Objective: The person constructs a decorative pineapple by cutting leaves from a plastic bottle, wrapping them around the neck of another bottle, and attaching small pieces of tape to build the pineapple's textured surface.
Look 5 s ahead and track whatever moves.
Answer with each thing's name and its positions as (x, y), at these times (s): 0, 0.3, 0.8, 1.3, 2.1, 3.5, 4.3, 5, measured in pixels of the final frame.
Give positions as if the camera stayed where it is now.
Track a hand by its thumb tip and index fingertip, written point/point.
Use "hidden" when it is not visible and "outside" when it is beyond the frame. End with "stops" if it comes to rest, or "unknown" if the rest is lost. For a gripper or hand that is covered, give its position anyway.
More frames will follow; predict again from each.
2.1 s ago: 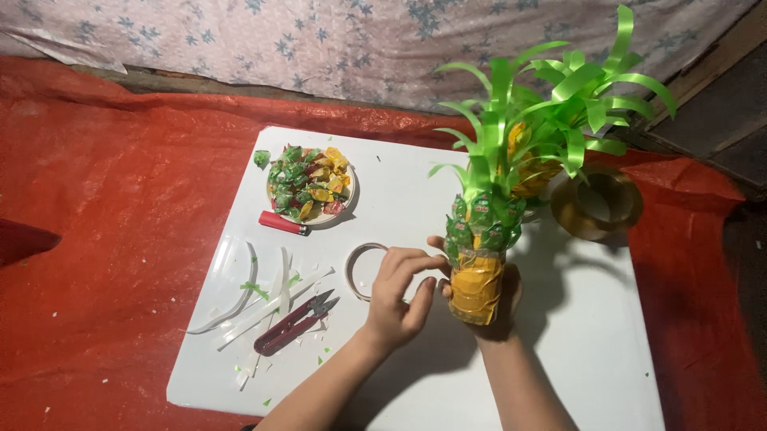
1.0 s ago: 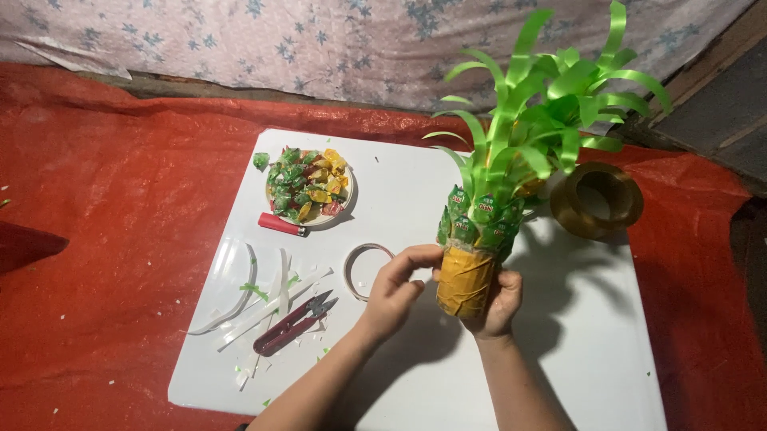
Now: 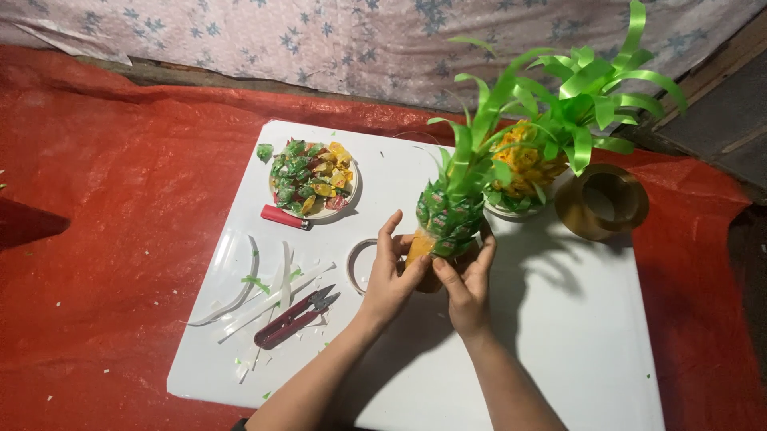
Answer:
green candy pineapple with ribbon leaves: (453, 204) (444, 204) (438, 200) (472, 206) stops
white tape roll: (363, 265) (363, 265) (363, 265) (379, 271) (370, 262) (389, 270) stops
dark red thread snips: (294, 320) (294, 320) (294, 320) (294, 320) (294, 320) (302, 304) (326, 300) (407, 303)
left hand: (426, 260)/(399, 213) (413, 262)/(400, 218) (420, 259)/(395, 214) (372, 247)/(367, 207) (365, 282)/(369, 278) (289, 325)/(297, 295) (325, 311)/(344, 302) (397, 306)/(417, 326)
right hand: (435, 261)/(476, 222) (434, 260)/(485, 216) (429, 275)/(485, 214) (439, 253)/(499, 215) (475, 256)/(474, 246) (414, 267)/(411, 285) (419, 270)/(408, 276) (428, 278)/(409, 273)

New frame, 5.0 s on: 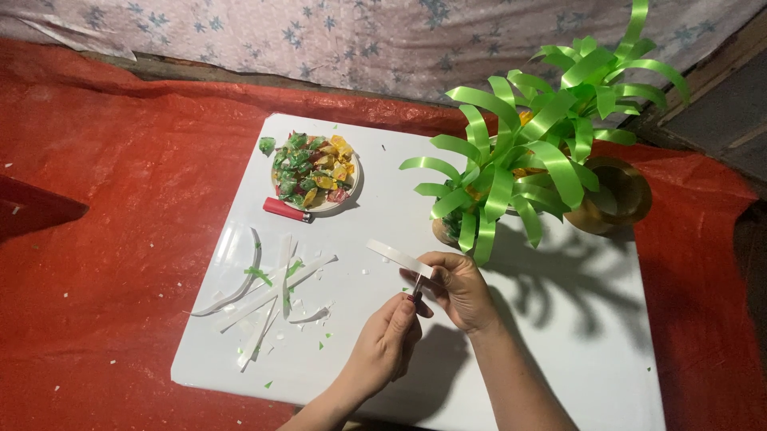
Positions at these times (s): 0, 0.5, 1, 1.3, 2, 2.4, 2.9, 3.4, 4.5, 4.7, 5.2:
white tape roll: (398, 259) (392, 267) (391, 266) (391, 260) (389, 313) (394, 305) stops
dark red thread snips: (417, 295) (415, 296) (415, 294) (400, 291) (300, 323) stops
green wrapped candy: hidden hidden hidden hidden hidden hidden hidden hidden (303, 162) (326, 178) (404, 261)
left hand: (405, 299)/(425, 319) (408, 297)/(421, 319) (408, 298)/(416, 321) (393, 302)/(400, 313) (368, 308)/(388, 283) (376, 308)/(392, 299) (381, 312)/(379, 312) (274, 205)/(245, 161) (290, 165)/(264, 122) (317, 183)/(289, 148) (395, 267)/(370, 213)
right hand: (436, 272)/(417, 266) (430, 276)/(412, 281) (429, 275)/(409, 277) (438, 263)/(413, 258) (387, 311)/(375, 288) (388, 306)/(376, 288) (388, 302)/(373, 288) (392, 301)/(376, 283) (396, 301)/(380, 281) (397, 290)/(382, 275) (415, 264)/(412, 265)

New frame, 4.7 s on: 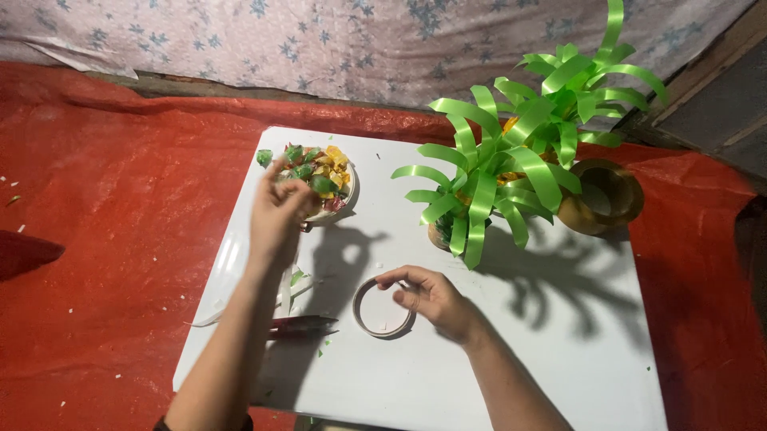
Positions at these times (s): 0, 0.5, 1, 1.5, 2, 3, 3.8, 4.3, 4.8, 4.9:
green wrapped candy: (321, 186) (399, 265) (401, 269) (394, 275) (403, 271) hidden hidden hidden hidden hidden
green wrapped candy: hidden hidden hidden hidden hidden hidden hidden (391, 240) (416, 273) (413, 271)
left hand: (312, 191)/(285, 157) (391, 271)/(365, 219) (393, 266)/(366, 219) (377, 270)/(375, 234) (390, 271)/(355, 225) (312, 217)/(271, 172) (291, 155)/(292, 108) (396, 257)/(357, 180) (401, 291)/(397, 215) (399, 292)/(397, 218)
right hand: (393, 294)/(378, 280) (411, 268)/(408, 269) (409, 268)/(408, 274) (401, 280)/(398, 289) (410, 270)/(409, 279) (393, 286)/(386, 272) (393, 283)/(386, 271) (421, 257)/(407, 252) (425, 258)/(424, 260) (423, 257)/(423, 259)

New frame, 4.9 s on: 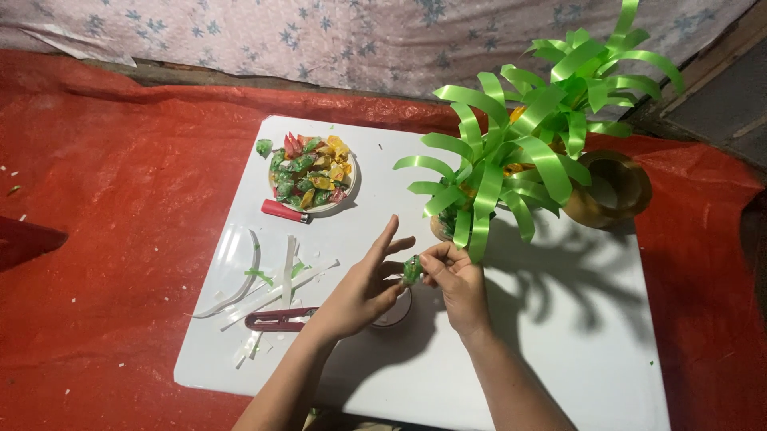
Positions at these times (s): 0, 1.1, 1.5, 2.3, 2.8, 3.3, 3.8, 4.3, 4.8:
green wrapped candy: hidden hidden hidden (342, 150) (405, 240) (413, 248) stops
left hand: (397, 292)/(395, 216) (301, 213)/(277, 164) (294, 156)/(289, 114) (334, 140)/(318, 109) (393, 241)/(371, 213) (401, 251)/(375, 215) (408, 256)/(378, 216) (404, 259)/(376, 207) (391, 249)/(376, 206)
right hand: (422, 255)/(422, 258) (417, 258)/(411, 254) (418, 256)/(410, 254) (414, 257)/(406, 256) (420, 255)/(416, 249) (426, 250)/(424, 257) (431, 251)/(429, 248) (410, 257)/(411, 255) (406, 263)/(415, 246)

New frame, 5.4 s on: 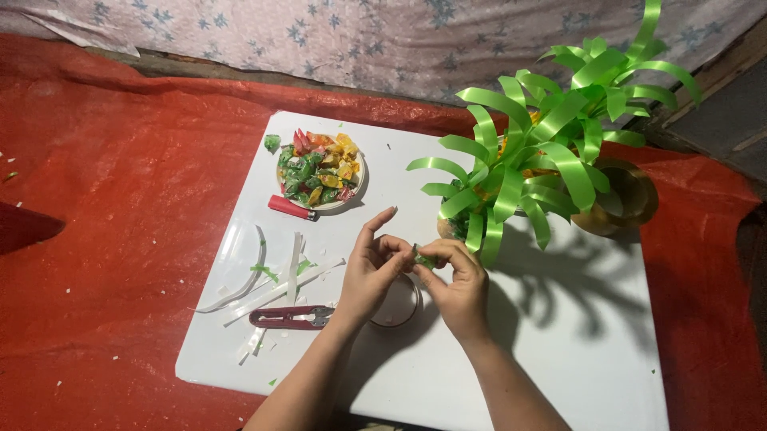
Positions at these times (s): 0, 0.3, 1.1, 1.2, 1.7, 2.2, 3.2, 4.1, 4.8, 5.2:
green wrapped candy: (423, 259) (432, 246) (429, 247) (429, 247) (434, 249) (432, 254) (422, 260) (421, 264) (428, 267) (429, 273)
left hand: (411, 255)/(393, 212) (398, 250)/(404, 224) (416, 259)/(427, 245) (415, 260)/(426, 245) (422, 266)/(431, 239) (412, 266)/(424, 243) (413, 259)/(417, 254) (414, 263)/(416, 265) (435, 338)/(404, 334) (397, 280)/(422, 255)
right hand: (412, 266)/(421, 251) (438, 246)/(432, 239) (428, 254)/(433, 247) (428, 255)/(432, 247) (432, 250)/(436, 243) (440, 254)/(439, 255) (433, 256)/(431, 256) (427, 263)/(424, 266) (450, 258)/(447, 257) (440, 261)/(439, 267)

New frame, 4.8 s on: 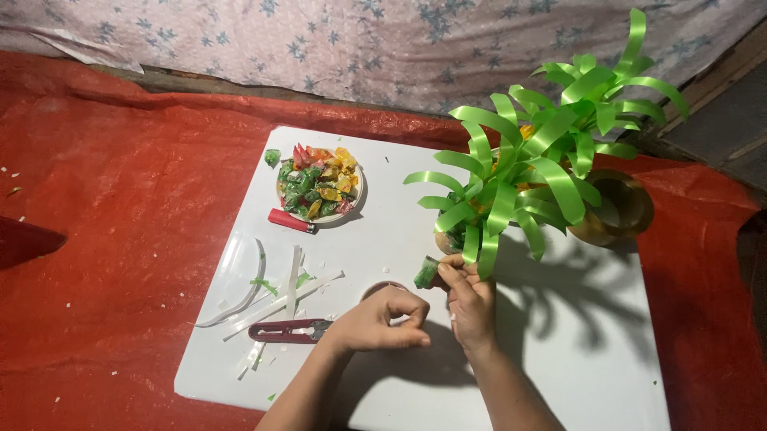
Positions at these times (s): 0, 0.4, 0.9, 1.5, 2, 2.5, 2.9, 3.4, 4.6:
green candy pineapple with ribbon leaves: (484, 205) (484, 205) (484, 205) (467, 210) (433, 216) (429, 223) stops
green wrapped candy: (427, 273) (428, 279) (394, 255) (390, 246) (401, 253) (413, 257) (414, 259) (415, 261) (430, 263)
left hand: (433, 342)/(403, 338) (396, 286)/(420, 261) (400, 260)/(400, 250) (392, 250)/(388, 238) (401, 261)/(392, 238) (409, 265)/(402, 245) (411, 266)/(404, 247) (410, 266)/(403, 248) (418, 276)/(395, 256)
right hand: (448, 264)/(445, 263) (438, 267)/(436, 273) (465, 280)/(466, 285) (435, 259)/(461, 224) (412, 275)/(416, 241) (435, 275)/(424, 253) (428, 270)/(410, 259) (428, 271)/(418, 248) (430, 273)/(417, 286)

